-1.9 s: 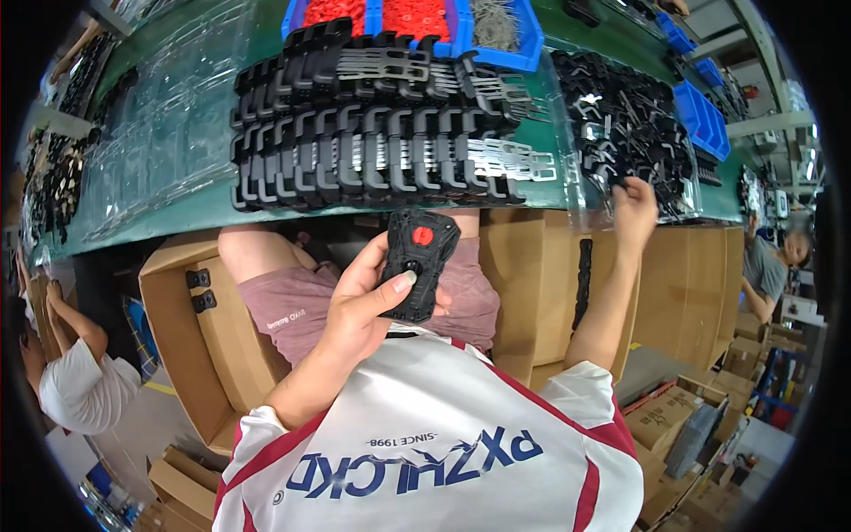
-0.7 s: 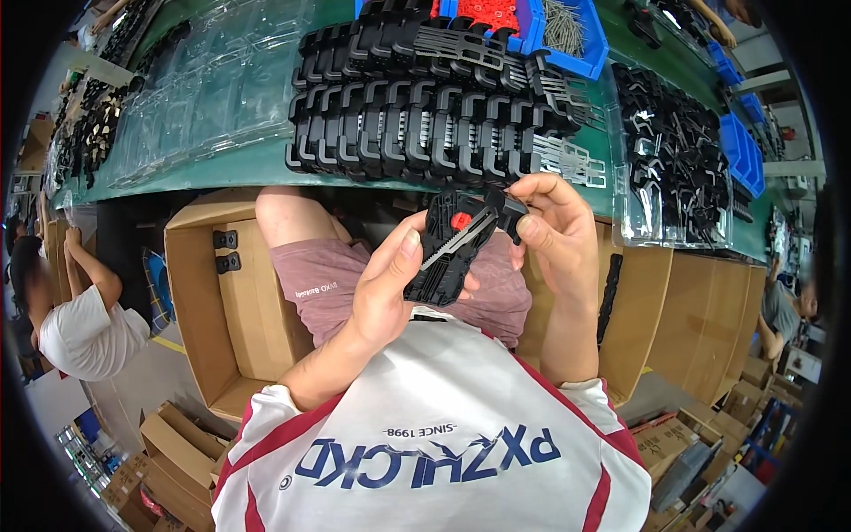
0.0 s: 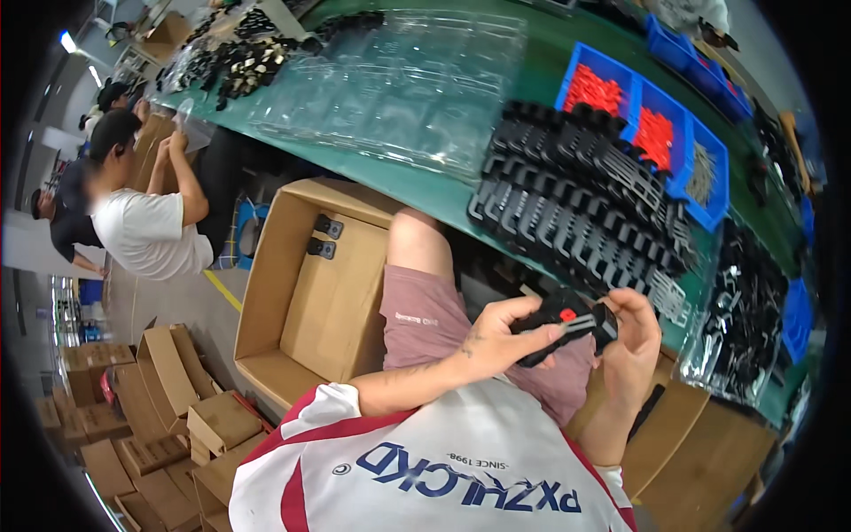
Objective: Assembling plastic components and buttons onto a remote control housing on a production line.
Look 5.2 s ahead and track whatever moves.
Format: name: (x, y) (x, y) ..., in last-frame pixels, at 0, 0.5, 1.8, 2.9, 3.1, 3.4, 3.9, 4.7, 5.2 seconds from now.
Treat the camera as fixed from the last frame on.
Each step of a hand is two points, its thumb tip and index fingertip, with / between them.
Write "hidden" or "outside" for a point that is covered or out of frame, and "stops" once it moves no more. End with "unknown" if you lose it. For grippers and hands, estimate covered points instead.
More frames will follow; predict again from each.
black plastic housing with red button: (552, 327) (322, 59) (510, 280) (553, 347) (550, 346) (543, 345) (520, 320) (522, 266) (531, 267)
black corner clamp with metal arm: (592, 326) (328, 42) hidden (595, 358) (593, 357) (586, 358) (566, 291) (560, 202) (575, 195)
black corner clamp with metal arm: hidden hidden (549, 308) (589, 316) (585, 315) (577, 320) (524, 268) (511, 192) (515, 184)
black wide clamp with slotted metal plate: hidden hidden hidden hidden hidden hidden hidden (562, 294) (530, 282)
left hand: (548, 325)/(549, 317) (326, 45)/(327, 47) (520, 286)/(531, 250) (548, 353)/(559, 346) (548, 354)/(555, 346) (544, 356)/(547, 350) (521, 304)/(520, 316) (517, 236)/(510, 262) (514, 235)/(526, 246)
right hand: (598, 345)/(614, 283) (666, 340)/(682, 304) (556, 310)/(580, 274) (604, 324)/(613, 294) (601, 326)/(606, 292) (594, 333)/(601, 299) (599, 206)/(601, 183) (577, 348)/(582, 342) (550, 344)/(545, 342)

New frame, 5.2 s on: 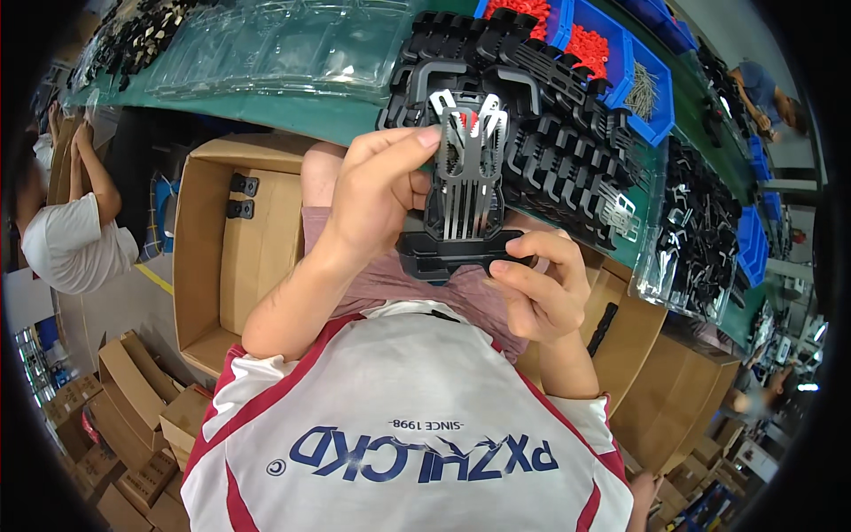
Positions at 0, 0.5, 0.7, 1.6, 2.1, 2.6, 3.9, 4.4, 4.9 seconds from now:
black plastic housing with red button: (463, 180) (474, 174) (480, 184) (445, 186) (451, 201) (473, 195) (508, 222) (510, 225) (500, 212)
black corner clamp with metal arm: (509, 93) (521, 103) (531, 119) (493, 124) (503, 134) (527, 119) (543, 145) (549, 148) (550, 134)
black corner clamp with metal arm: (435, 85) (441, 90) (450, 107) (403, 109) (410, 124) (436, 109) (498, 136) (503, 143) (489, 140)
black wide clamp with slotted metal plate: (464, 199) (470, 206) (479, 215) (448, 222) (450, 242) (467, 236) (498, 264) stops
small red gear: hidden hidden hidden hidden hidden (641, 54) (489, 231) (489, 233) (486, 221)
left hand: (438, 143)/(455, 156) (460, 215)/(473, 167) (463, 234)/(480, 183) (434, 213)/(357, 99) (421, 246)/(360, 107) (438, 243)/(392, 105) (476, 263)/(426, 120) (467, 268)/(437, 131) (469, 254)/(431, 123)
right hand: (497, 270)/(491, 267) (499, 276)/(494, 270) (524, 278)/(539, 236) (594, 90)/(588, 60) (578, 53)/(576, 49) (640, 63)/(633, 49) (495, 239)/(508, 222) (491, 239)/(513, 224) (479, 231)/(527, 225)

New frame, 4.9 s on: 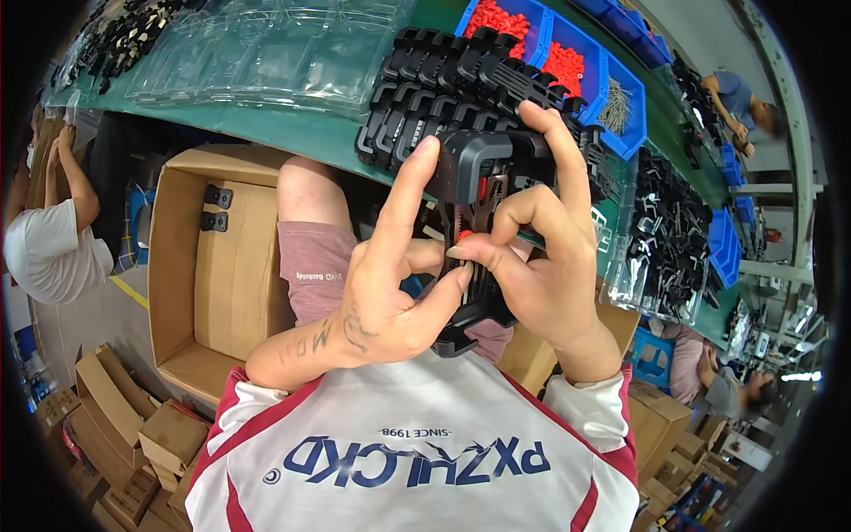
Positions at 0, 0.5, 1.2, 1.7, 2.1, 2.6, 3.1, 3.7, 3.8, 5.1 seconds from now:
black plastic housing with red button: (479, 229) (452, 220) (437, 231) (455, 227) (465, 237) (468, 243) (485, 284) (427, 237) (426, 238) (461, 197)
black corner clamp with metal arm: (528, 154) (504, 143) (495, 148) (510, 159) (521, 171) (528, 180) (550, 230) (467, 167) (467, 165) (506, 123)
black corner clamp with metal arm: (469, 160) (414, 136) (401, 142) (425, 143) (436, 154) (439, 167) (461, 228) (378, 164) (377, 163) (428, 116)
black wide clamp with slotted metal plate: (477, 277) (451, 260) (435, 274) (449, 266) (459, 276) (463, 284) (487, 310) (432, 275) (432, 275) (462, 234)
small red gear: (465, 238) (433, 228) (418, 240) (435, 235) (445, 246) (449, 253) (471, 285) (410, 247) (409, 247) (444, 203)
small red gear: hidden hidden hidden (476, 231) (481, 250) (484, 253) (501, 281) (445, 245) (444, 244) (477, 203)
left hand: (448, 269)/(414, 143) (422, 268)/(367, 138) (405, 281)/(353, 141) (425, 269)/(382, 134) (435, 276)/(396, 142) (439, 282)/(396, 150) (448, 306)/(425, 171) (410, 274)/(345, 150) (408, 274)/(343, 151) (429, 235)/(369, 119)
right hand: (459, 248)/(505, 241) (592, 46)/(589, 39) (578, 52)/(578, 48) (497, 242)/(497, 230) (487, 266)/(495, 251) (483, 270)/(498, 249) (504, 287)/(522, 280) (610, 102)/(611, 101) (611, 103)/(612, 103) (585, 199)/(603, 165)

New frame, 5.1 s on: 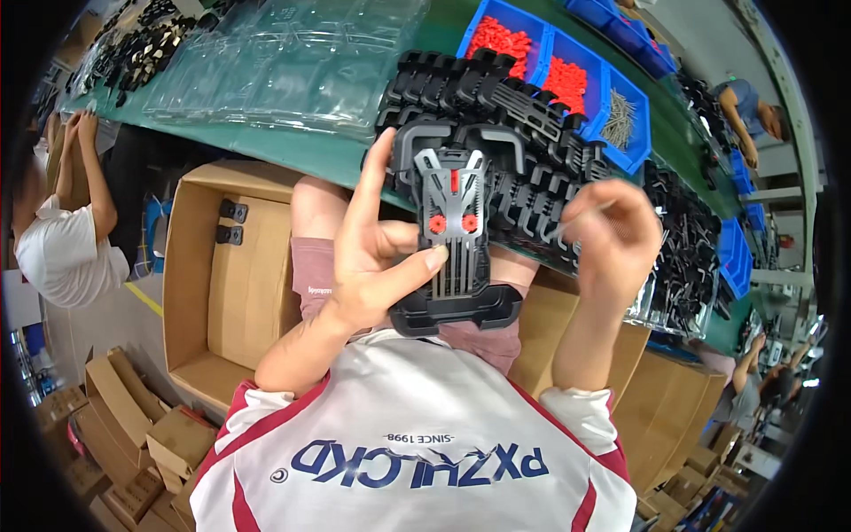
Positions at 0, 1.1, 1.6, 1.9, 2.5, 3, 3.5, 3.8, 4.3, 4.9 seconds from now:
black plastic housing with red button: (453, 217) (457, 218) (454, 221) (460, 224) (460, 223) (471, 231) (495, 264) (523, 286) (526, 281) (530, 251)
black corner clamp with metal arm: (495, 144) (501, 147) (497, 144) (506, 150) (509, 151) (518, 162) (529, 204) (562, 231) (562, 227) (553, 185)
black corner clamp with metal arm: (420, 141) (435, 148) (422, 137) (431, 141) (435, 147) (441, 156) (496, 190) (548, 218) (544, 212) (503, 195)
black wide clamp with slotted metal plate: (455, 253) (455, 249) (454, 253) (459, 256) (459, 255) (471, 261) (489, 294) (512, 313) (519, 308) (534, 279)
small red gear: (437, 223) (443, 224) (438, 223) (445, 225) (447, 226) (457, 233) (485, 263) (521, 282) (523, 277) (521, 257)
small red gear: (469, 222) (472, 217) (470, 223) (475, 225) (478, 224) (487, 230) (502, 268) (527, 288) (531, 283) (542, 250)
thin metal spring: (585, 217) (451, 264) (452, 264) (458, 267) (461, 264) (470, 269) (483, 301) (509, 317) (514, 314) (531, 289)
thin metal spring: hidden hidden (550, 264) (496, 265) (472, 259) (479, 268) (490, 302) (513, 319) (519, 315) (539, 286)
black plastic cover plate: hidden hidden hidden hidden hidden hidden (515, 411) (515, 411) (492, 400) (590, 334)
left hand: (423, 254)/(367, 144) (424, 251)/(379, 144) (434, 252)/(380, 143) (436, 257)/(386, 147) (437, 259)/(386, 146) (447, 261)/(399, 148) (488, 290)/(479, 184) (520, 306)/(530, 216) (518, 304)/(526, 219) (521, 286)/(524, 250)
right hand: (574, 215)/(592, 180) (468, 272)/(466, 255) (521, 274)/(537, 236) (492, 277)/(506, 241) (481, 278)/(481, 250) (497, 279)/(499, 257) (545, 354)/(552, 350) (536, 371)/(540, 366) (499, 397)/(498, 397) (583, 357)/(583, 322)

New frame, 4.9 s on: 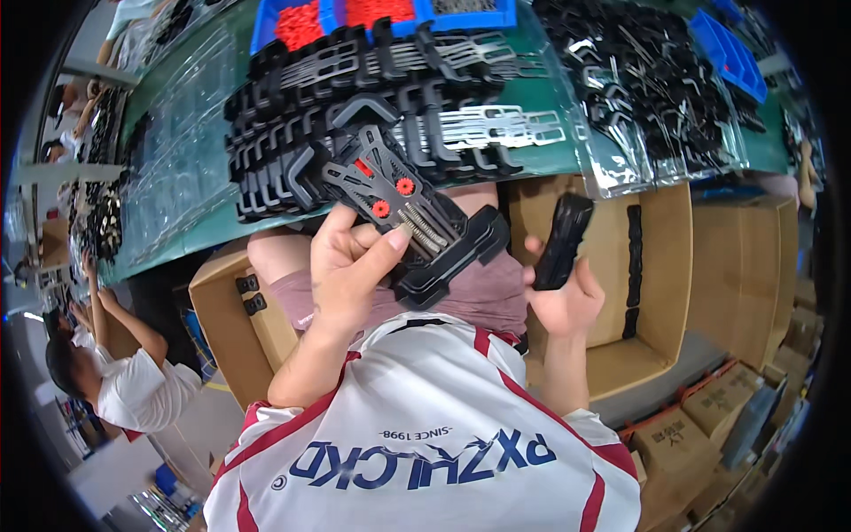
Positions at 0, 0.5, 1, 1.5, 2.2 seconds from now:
black plastic housing with red button: (388, 197) (315, 228) (338, 266) (318, 260) (315, 255)
black corner clamp with metal arm: (363, 116) (300, 179) (362, 222) (345, 232) (327, 193)
black corner clamp with metal arm: (308, 170) (281, 267) (342, 315) (310, 308) (264, 216)
black wide clamp with slotted metal plate: (415, 221) (345, 229) hidden hidden (338, 314)
small red gear: (380, 209) (324, 241) hidden hidden hidden
small red gear: (404, 186) (332, 207) hidden hidden hidden
black plastic cover plate: (562, 241) (419, 258) (373, 281) (343, 263) (314, 243)
left hand: (397, 239)/(384, 199) (333, 248)/(321, 242) (355, 276)/(321, 235) (343, 277)/(298, 234) (317, 274)/(306, 224)
right hand: (574, 272)/(555, 228) (382, 277)/(430, 164) (362, 268)/(355, 189) (356, 257)/(333, 226) (335, 269)/(360, 267)

